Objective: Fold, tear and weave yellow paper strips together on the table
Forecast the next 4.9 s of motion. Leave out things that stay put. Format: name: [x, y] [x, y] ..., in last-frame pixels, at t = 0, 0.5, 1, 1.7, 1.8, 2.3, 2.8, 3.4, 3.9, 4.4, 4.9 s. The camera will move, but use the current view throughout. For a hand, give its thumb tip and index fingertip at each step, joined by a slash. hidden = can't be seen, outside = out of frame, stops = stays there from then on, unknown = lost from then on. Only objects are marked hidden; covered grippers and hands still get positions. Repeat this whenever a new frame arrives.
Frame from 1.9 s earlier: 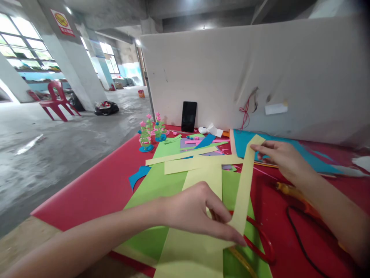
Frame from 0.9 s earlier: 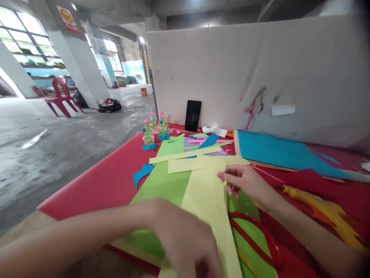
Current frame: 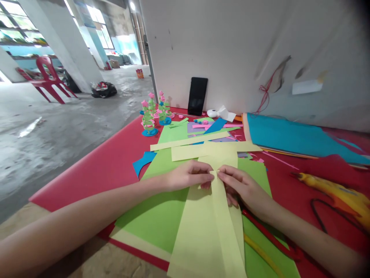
yellow paper strip (torn lengthwise): [225, 228] [231, 229] [229, 231] [233, 228] [236, 228] [247, 231] [245, 231] [244, 230] [244, 229] [246, 226] [241, 225]
left hand: [215, 177]/[211, 186] [216, 177]/[214, 185] [216, 178]/[214, 186] [218, 175]/[218, 183] [219, 175]/[219, 183] [222, 188]/[214, 188] [221, 185]/[211, 195] [221, 182]/[212, 194] [222, 183]/[214, 195] [221, 178]/[213, 191] [222, 182]/[214, 196]
right hand: [218, 173]/[216, 184] [218, 176]/[217, 186] [218, 175]/[216, 185] [221, 174]/[221, 185] [221, 172]/[221, 184] [219, 177]/[217, 185] [222, 175]/[223, 189] [225, 172]/[225, 184] [223, 174]/[225, 186] [225, 171]/[226, 182] [223, 173]/[225, 185]

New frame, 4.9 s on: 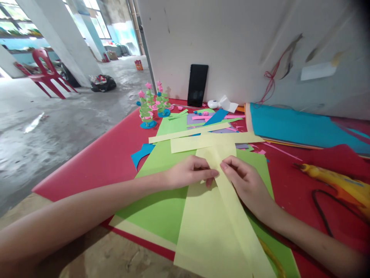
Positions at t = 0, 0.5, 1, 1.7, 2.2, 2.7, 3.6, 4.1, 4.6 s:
yellow paper strip (torn lengthwise): [238, 215] [234, 213] [219, 213] [205, 211] [208, 209] [208, 208] [211, 204] [224, 202] [226, 200]
left hand: [220, 173]/[212, 187] [220, 171]/[210, 185] [216, 166]/[208, 177] [215, 168]/[214, 172] [215, 166]/[210, 171] [216, 165]/[205, 170] [215, 161]/[208, 169] [218, 169]/[208, 179] [218, 169]/[212, 182]

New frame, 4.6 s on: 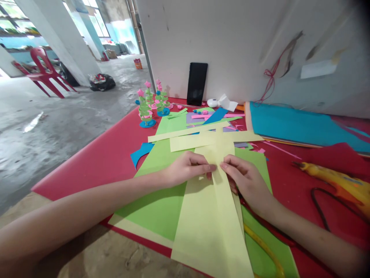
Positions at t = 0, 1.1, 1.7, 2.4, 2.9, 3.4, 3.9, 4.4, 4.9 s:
yellow paper strip (torn lengthwise): [225, 198] [225, 195] [224, 193] [225, 193] [227, 191] [223, 188] [223, 187] [225, 186] [221, 183]

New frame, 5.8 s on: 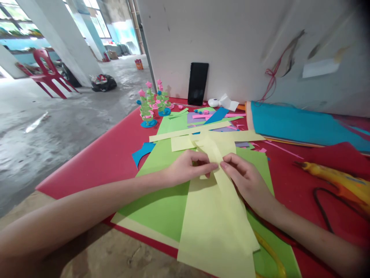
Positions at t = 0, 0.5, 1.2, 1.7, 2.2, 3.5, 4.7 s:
yellow paper strip (torn lengthwise): [224, 178] [223, 177] [223, 175] [223, 172] [221, 169] [219, 162] [212, 152]

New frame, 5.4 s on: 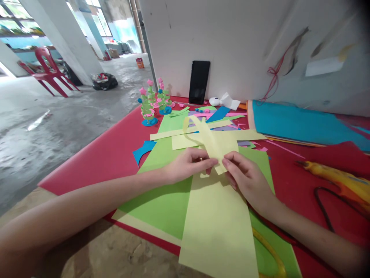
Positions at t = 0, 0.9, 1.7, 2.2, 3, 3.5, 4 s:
yellow paper strip (torn lengthwise): [209, 144] [207, 143] [201, 146] [201, 133] [188, 143] stops
long narrow yellow paper strip: [191, 130] [191, 130] [191, 130] [191, 130] [188, 130] [180, 131] [189, 137]
left hand: [219, 163]/[214, 172] [219, 168]/[216, 176] [199, 121]/[202, 129] [156, 122]/[157, 127] [156, 138]/[158, 133] [155, 136]/[157, 131] [149, 124]/[152, 121]
right hand: [224, 160]/[223, 169] [225, 160]/[223, 165] [228, 164]/[228, 171] [257, 136]/[260, 142] [216, 129]/[216, 125] [185, 133]/[184, 128] [193, 124]/[193, 127]

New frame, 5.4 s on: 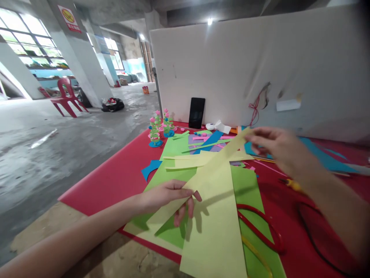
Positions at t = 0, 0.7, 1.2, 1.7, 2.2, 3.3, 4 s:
long narrow yellow paper strip: [199, 179] [197, 163] [185, 170] [168, 183] [174, 184] [178, 191] [197, 178]
left hand: [194, 190]/[201, 202] [201, 142]/[209, 140] [238, 149]/[241, 146] [241, 146]/[240, 151] [241, 145]/[240, 147] [242, 144]/[239, 148] [239, 144]/[240, 144]
right hand: [244, 140]/[243, 139] [238, 146]/[234, 145] [253, 142]/[251, 131] unknown

